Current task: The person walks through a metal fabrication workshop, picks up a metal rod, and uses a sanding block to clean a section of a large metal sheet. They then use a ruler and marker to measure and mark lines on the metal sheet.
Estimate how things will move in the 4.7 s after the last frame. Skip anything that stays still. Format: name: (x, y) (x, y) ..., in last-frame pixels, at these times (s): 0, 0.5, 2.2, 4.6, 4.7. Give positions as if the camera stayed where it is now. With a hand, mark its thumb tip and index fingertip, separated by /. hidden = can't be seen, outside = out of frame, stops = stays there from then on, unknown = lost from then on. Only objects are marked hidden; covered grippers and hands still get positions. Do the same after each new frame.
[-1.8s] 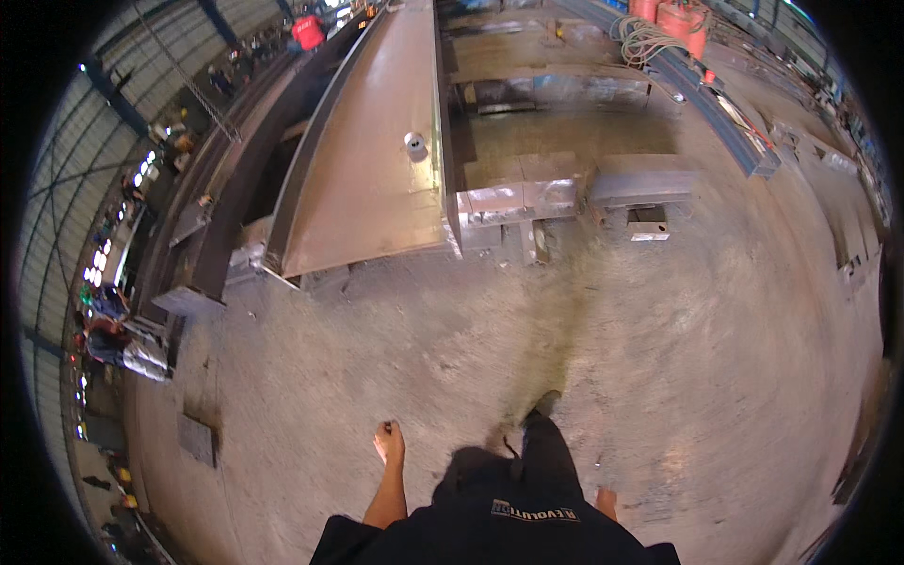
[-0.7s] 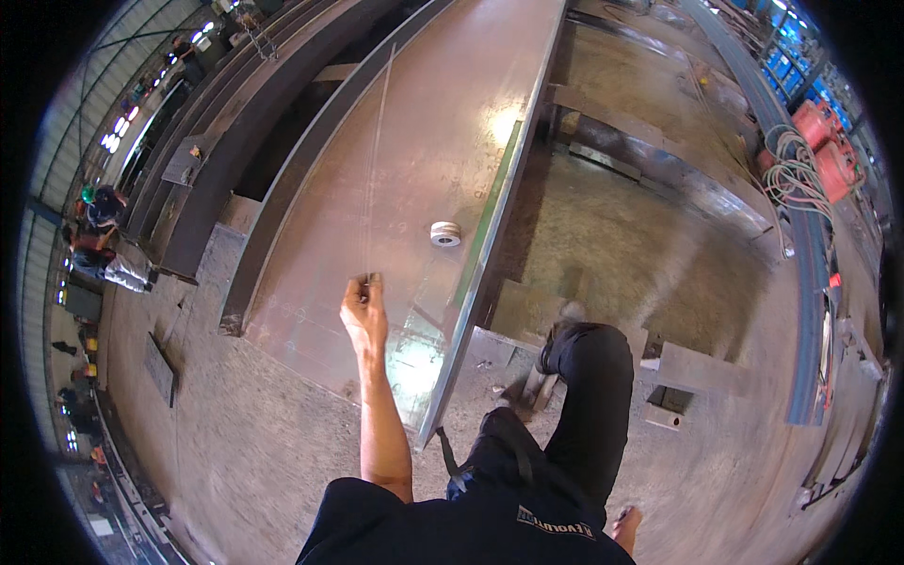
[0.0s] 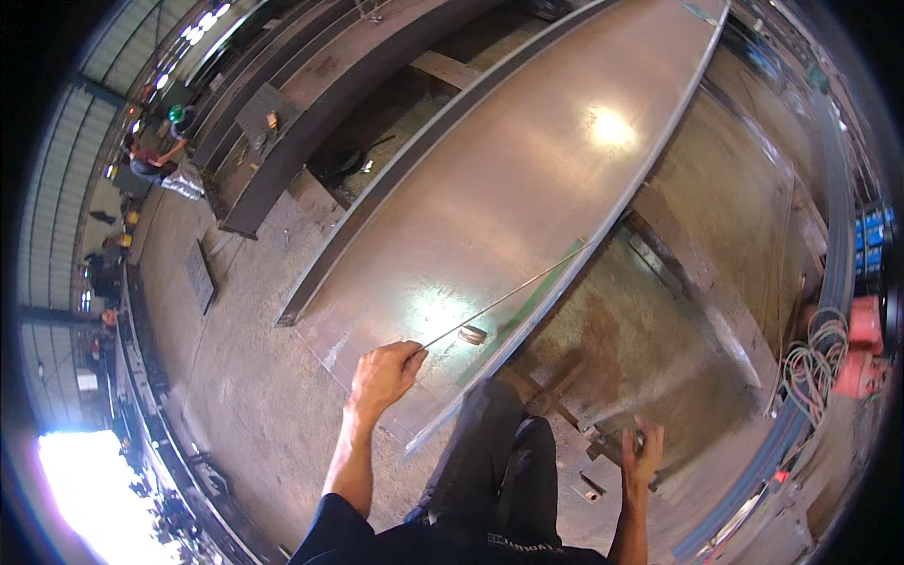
L-shaped steel square ruler: (501, 299) (413, 210) (692, 43) outside outside
left hand: (423, 357)/(418, 352) (343, 228)/(346, 231) unknown
right hand: (626, 432)/(635, 418) (487, 219)/(492, 199) (678, 45)/(676, 48) outside outside

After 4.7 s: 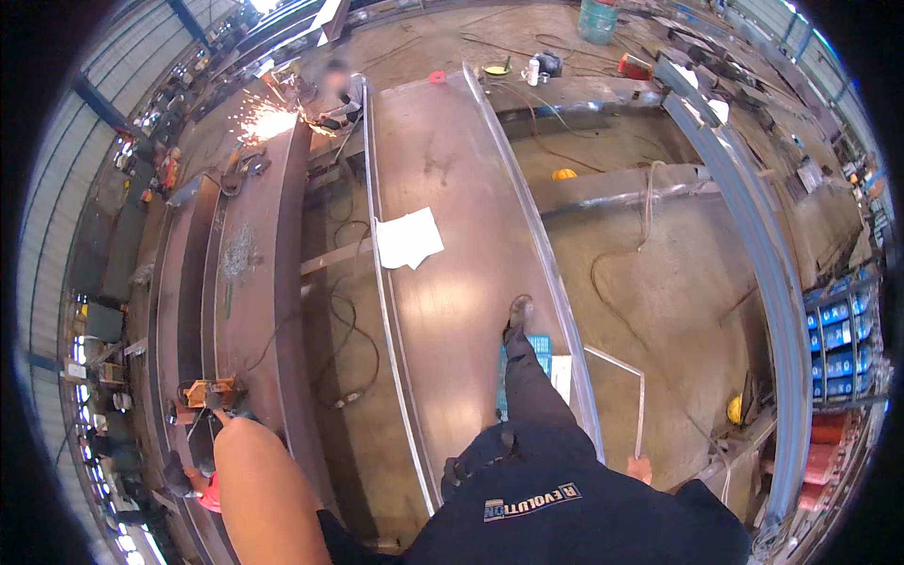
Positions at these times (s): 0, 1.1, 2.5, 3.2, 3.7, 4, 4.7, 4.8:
L-shaped steel square ruler: (641, 407) (468, 146) (426, 143) (410, 160) (412, 173) (411, 174) (408, 187) (406, 188)
right hand: (633, 460)/(639, 463) (499, 150)/(504, 153) (456, 130)/(457, 127) (444, 156)/(443, 152) (440, 168)/(440, 164) (441, 169)/(441, 165) (433, 181)/(431, 176) (433, 181)/(431, 176)

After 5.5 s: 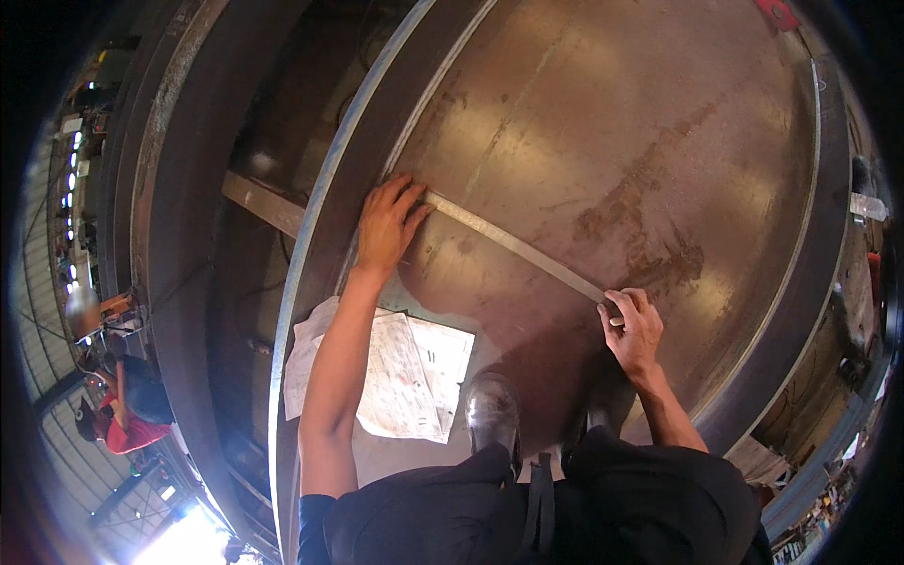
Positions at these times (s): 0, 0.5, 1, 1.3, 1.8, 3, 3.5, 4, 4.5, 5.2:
white chalk marker stick: (617, 321) (616, 321) (618, 321) (619, 320) (616, 318) (618, 314) (619, 316) (615, 215) (459, 126) (489, 182)
left hand: (426, 207)/(421, 185) (427, 206)/(420, 185) (431, 205)/(423, 185) (431, 206)/(424, 185) (431, 205)/(423, 187) (430, 207)/(414, 191) (468, 225)/(418, 196) (471, 224)/(419, 192) (467, 233)/(417, 198) (467, 236)/(417, 197)
right hand: (606, 308)/(612, 294) (606, 309)/(610, 294) (606, 307)/(609, 293) (607, 307)/(611, 292) (606, 307)/(611, 292) (604, 305)/(609, 294) (605, 306)/(610, 294) (606, 233)/(611, 228) (480, 127)/(476, 121) (511, 196)/(503, 173)

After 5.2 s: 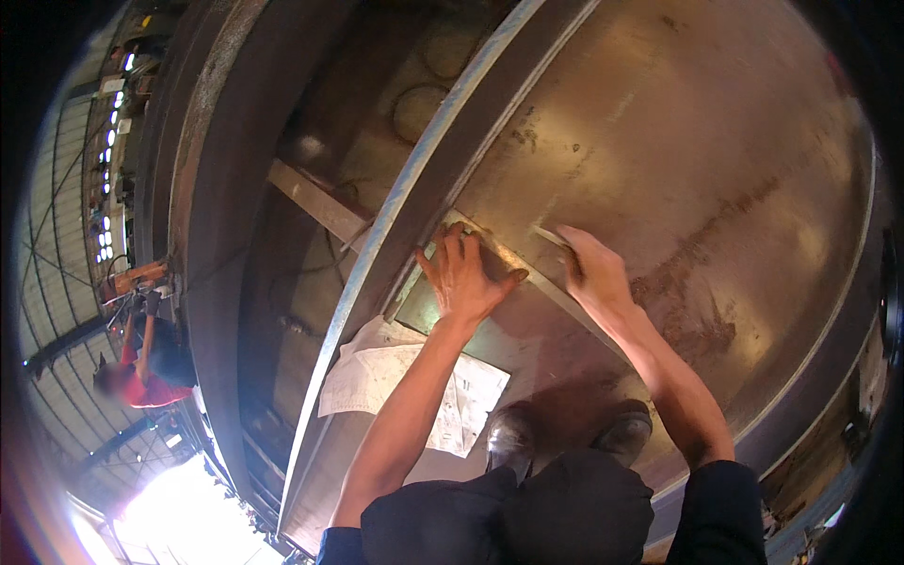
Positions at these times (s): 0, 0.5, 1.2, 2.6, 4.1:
L-shaped steel square ruler: (541, 281) (409, 281) (550, 284) (550, 289) (536, 244)
white chalk marker stick: (548, 234) (457, 206) (644, 358) (652, 344) hidden
left hand: (518, 278)/(473, 232) (511, 280)/(473, 234) (517, 272)/(471, 229) (510, 269)/(466, 227) (533, 237)/(499, 207)
right hand: (567, 252)/(563, 228) (481, 233)/(475, 217) (656, 387)/(650, 369) (643, 373)/(649, 365) (327, 561)/(295, 561)

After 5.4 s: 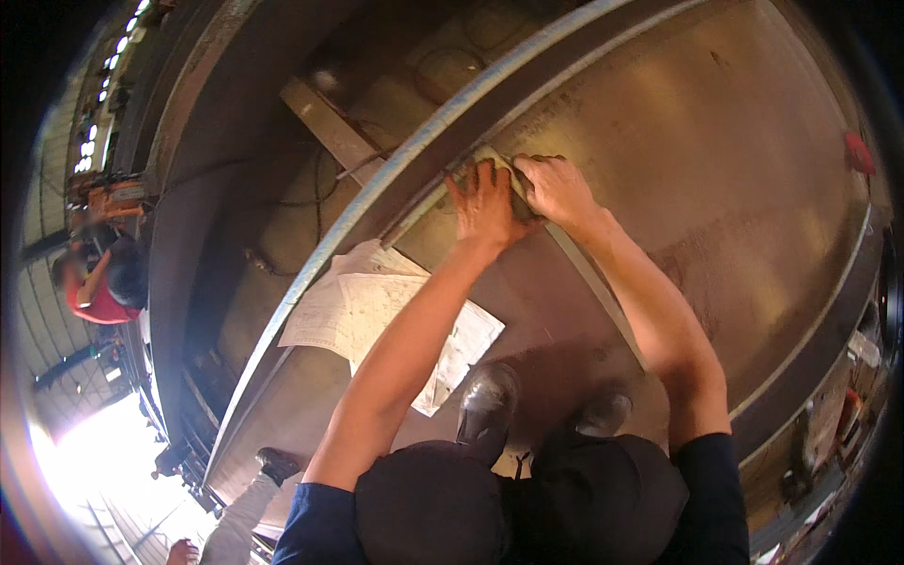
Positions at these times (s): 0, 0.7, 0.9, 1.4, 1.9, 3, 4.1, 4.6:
L-shaped steel square ruler: (573, 254) (570, 249) (566, 246) (530, 269) (518, 274) (525, 274) stops
white chalk marker stick: (513, 165) (657, 353) (658, 330) (630, 339) (610, 343) stops
left hand: (535, 222)/(501, 169) (535, 221)/(507, 167) (536, 226)/(526, 184) (502, 247)/(491, 213) (488, 250)/(472, 214) (483, 239)/(476, 204) stops
right hand: (532, 184)/(526, 172) (664, 381)/(663, 366) (638, 362)/(651, 344) (603, 370)/(616, 357) (596, 377)/(600, 360) stops

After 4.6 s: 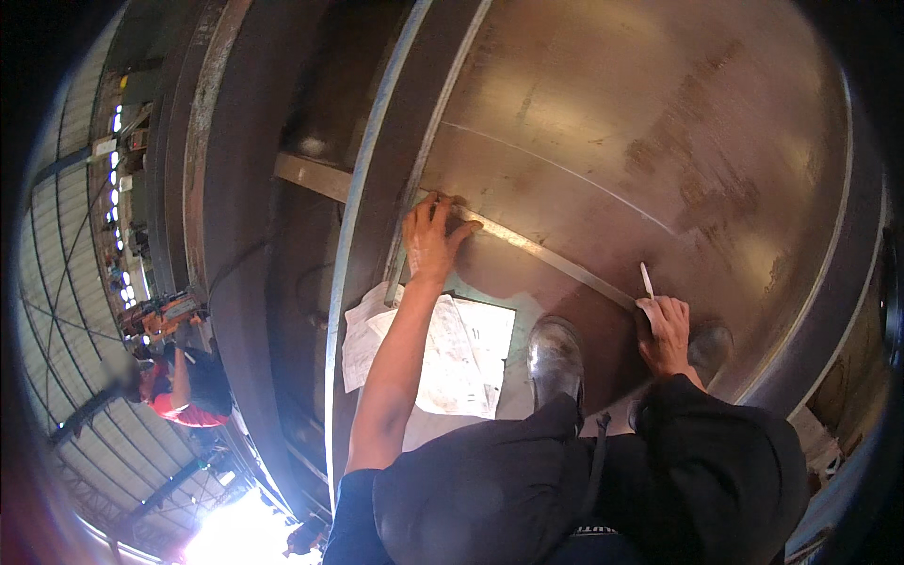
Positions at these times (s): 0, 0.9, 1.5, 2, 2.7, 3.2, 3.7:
white chalk marker stick: (647, 281) (647, 279) (648, 276) (646, 274) (650, 264) (462, 166) (427, 190)
left hand: (474, 226)/(449, 199) (470, 230)/(448, 203) (475, 226)/(449, 199) (483, 234)/(438, 200) (502, 238)/(447, 206) stops
right hand: (647, 328)/(642, 302) (641, 321)/(641, 301) (644, 326)/(642, 299) (644, 323)/(641, 299) (645, 300)/(641, 284) (478, 173)/(477, 161) (452, 207)/(445, 198)

